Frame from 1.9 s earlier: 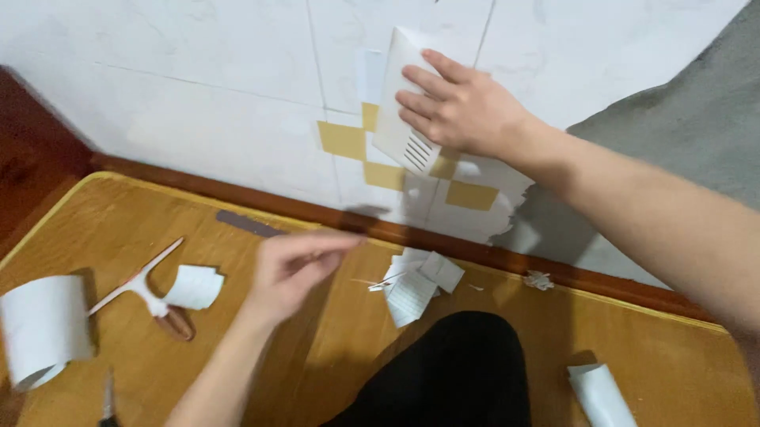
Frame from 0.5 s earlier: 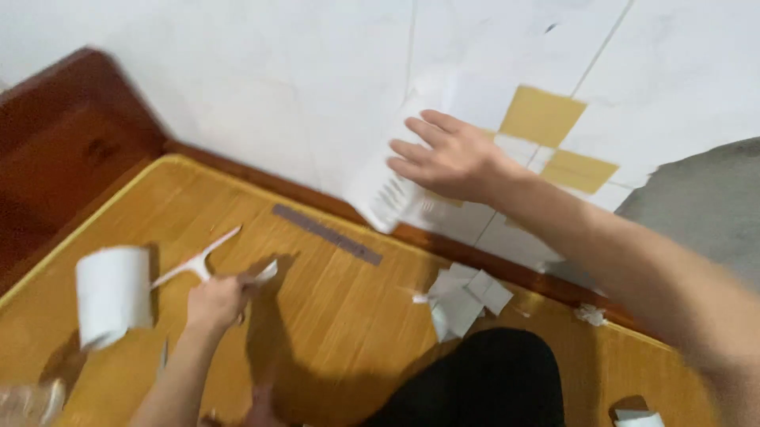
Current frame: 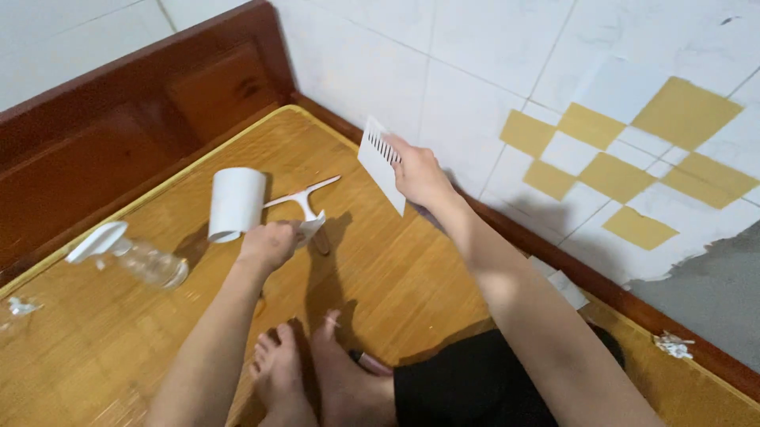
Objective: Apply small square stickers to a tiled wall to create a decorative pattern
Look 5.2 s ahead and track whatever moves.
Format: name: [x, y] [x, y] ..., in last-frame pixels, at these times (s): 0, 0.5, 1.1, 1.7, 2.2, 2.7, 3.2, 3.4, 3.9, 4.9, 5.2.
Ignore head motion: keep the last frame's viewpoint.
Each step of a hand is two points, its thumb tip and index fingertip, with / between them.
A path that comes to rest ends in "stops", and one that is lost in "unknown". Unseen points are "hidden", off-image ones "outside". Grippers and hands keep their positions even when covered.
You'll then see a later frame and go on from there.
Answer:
white slotted plastic scraper: [381, 164] [432, 204] [393, 144] [374, 208] [378, 212] [383, 218] stops
translucent square sticker: [311, 227] [283, 266] [333, 225] [341, 257] [356, 224] [315, 221] [270, 268] [282, 270] [293, 239] [292, 257] [287, 253]
white grid-backed sticker square: hidden hidden hidden [347, 288] [330, 286] stops
left hand: [296, 239]/[295, 238] [259, 278]/[267, 275] [306, 232]/[306, 237] [339, 272]/[331, 274] [343, 228]/[346, 220] [291, 241]/[301, 225] [249, 289]/[250, 273] [261, 278]/[254, 256] [264, 255]/[261, 240] [266, 258]/[269, 242] [273, 261]/[262, 239]
right hand: [394, 168]/[380, 134] [424, 213]/[429, 192] [395, 136]/[388, 123] [372, 219]/[389, 190] [371, 176]/[367, 207] [310, 210]/[312, 209] [265, 271]/[265, 257] [276, 275]/[272, 249] [290, 251]/[288, 235] [296, 263]/[284, 259] [302, 251]/[296, 229]

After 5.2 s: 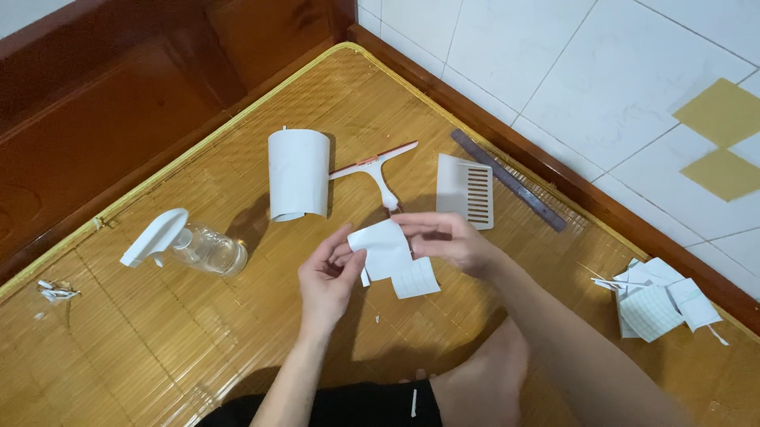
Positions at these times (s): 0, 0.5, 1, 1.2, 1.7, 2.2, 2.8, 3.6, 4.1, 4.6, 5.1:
translucent square sticker: [381, 249] [388, 270] [392, 277] [391, 276] [391, 277] [390, 269] [389, 271] [390, 273] [391, 274] [391, 262] [388, 264]
left hand: [364, 257]/[349, 227] [369, 250]/[357, 230] [383, 251]/[386, 246] [381, 252]/[387, 247] [387, 257]/[389, 249] [383, 253]/[383, 245] [381, 253]/[386, 249] [380, 256]/[385, 253] [387, 254]/[384, 254] [379, 257]/[373, 260] [383, 263]/[358, 233]
right hand: [408, 255]/[392, 220] [406, 228]/[390, 235] [393, 252]/[387, 242] [392, 250]/[386, 232] [393, 250]/[390, 219] [389, 245]/[389, 217] [391, 244]/[391, 221] [390, 247]/[391, 219] [390, 249]/[392, 218] [396, 248]/[393, 222] [402, 250]/[392, 251]

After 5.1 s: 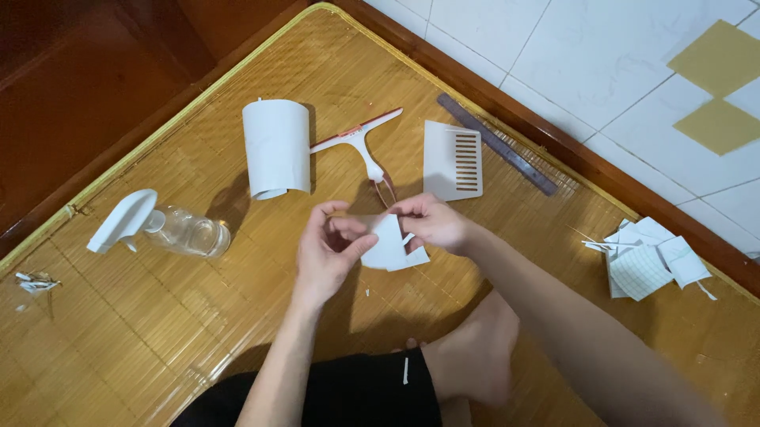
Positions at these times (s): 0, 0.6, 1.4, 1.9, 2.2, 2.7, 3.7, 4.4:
translucent square sticker: [380, 240] [381, 214] [500, 217] [512, 217] [638, 144] [743, 89] [716, 88] [734, 113]
white sticker backing paper: hidden [404, 218] [462, 259] stops
left hand: [375, 239]/[346, 208] [373, 222]/[363, 218] [490, 230]/[483, 219] [482, 238]/[479, 233] [604, 157]/[606, 146] [713, 84]/[727, 70] [712, 65]/[697, 50] [720, 92]/[709, 76]
right hand: [394, 224]/[384, 225] [417, 214]/[413, 214] [562, 247]/[529, 227] [555, 245]/[554, 223] [650, 160]/[648, 152] outside [750, 93]/outside outside

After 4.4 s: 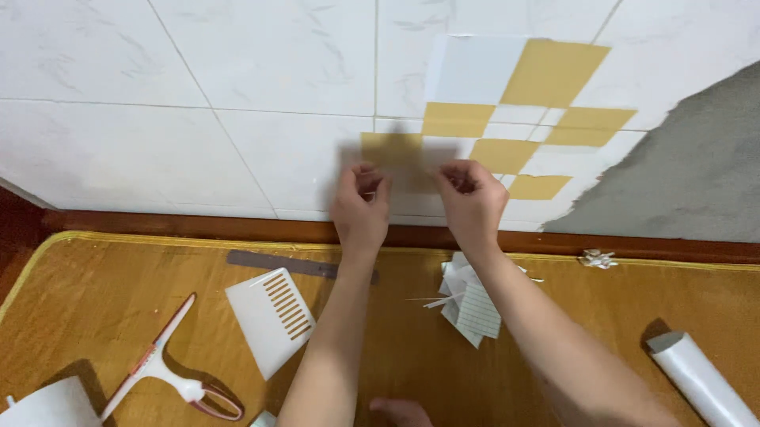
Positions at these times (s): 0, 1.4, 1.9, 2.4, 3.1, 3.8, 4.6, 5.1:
translucent square sticker: [411, 184] [585, 146] [590, 148] [587, 141] [531, 116] [519, 190] [446, 193] [472, 192]
left hand: [389, 178]/[375, 170] [557, 129]/[553, 132] [569, 142]/[566, 136] [569, 137]/[553, 131] [519, 126]/[514, 127] [518, 195]/[509, 183] [431, 205]/[426, 207] [455, 213]/[452, 217]
right hand: [436, 177]/[443, 170] [610, 137]/[621, 135] [607, 136]/[620, 135] [608, 126]/[621, 128] [548, 112]/[559, 117] [525, 192]/[530, 190] [497, 214]/[486, 175] [537, 245]/[527, 202]

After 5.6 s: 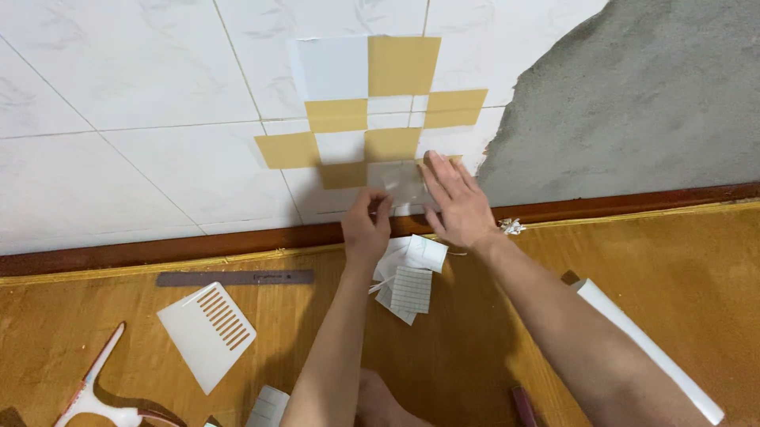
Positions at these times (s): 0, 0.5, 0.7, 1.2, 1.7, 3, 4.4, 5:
white slotted plastic scraper: [207, 334] [207, 334] [207, 334] [207, 334] [207, 334] [207, 334] [438, 163] [448, 205]
translucent square sticker: [404, 186] [441, 185] [445, 176] [445, 172] [447, 168] [443, 167] hidden [439, 163]
left hand: [388, 196]/[387, 199] [427, 186]/[421, 187] [430, 174]/[426, 178] [426, 168]/[423, 173] [433, 160]/[418, 179] [262, 256]/[245, 260] [440, 191]/[407, 172] [410, 201]/[394, 191]
right hand: [428, 210]/[421, 166] [457, 179]/[466, 168] [460, 171]/[470, 163] [457, 158]/[474, 155] [458, 156]/[478, 156] [458, 190]/[426, 180] [447, 189]/[449, 187] [485, 209]/[463, 181]

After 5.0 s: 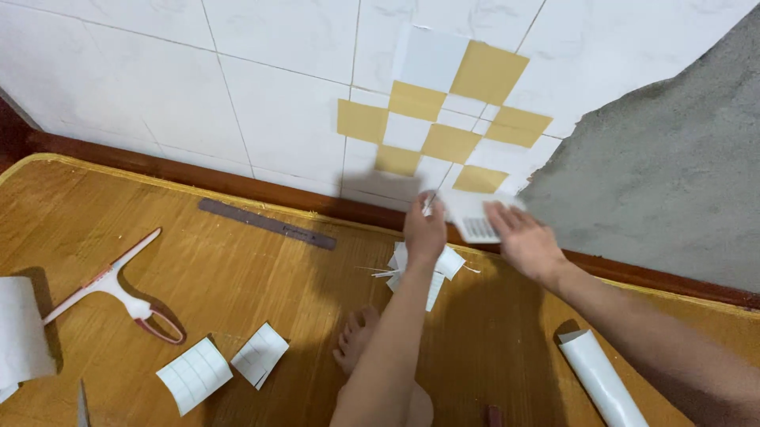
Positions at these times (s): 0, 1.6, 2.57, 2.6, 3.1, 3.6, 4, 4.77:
white slotted plastic scraper: [477, 217] [506, 237] [503, 226] [501, 222] [493, 202] [478, 207] [492, 198] [479, 191]
left hand: [443, 205]/[429, 193] outside [380, 310]/[366, 296] [380, 310]/[365, 296] [378, 319]/[371, 295] [361, 313]/[363, 292] [468, 206]/[448, 213] [411, 311]/[413, 286]
right hand: [508, 235]/[495, 204] [499, 252]/[475, 219] [489, 244]/[468, 221] [481, 235]/[462, 212] [475, 230]/[461, 200] [454, 240]/[448, 204] [464, 222]/[458, 193] [466, 211]/[452, 185]

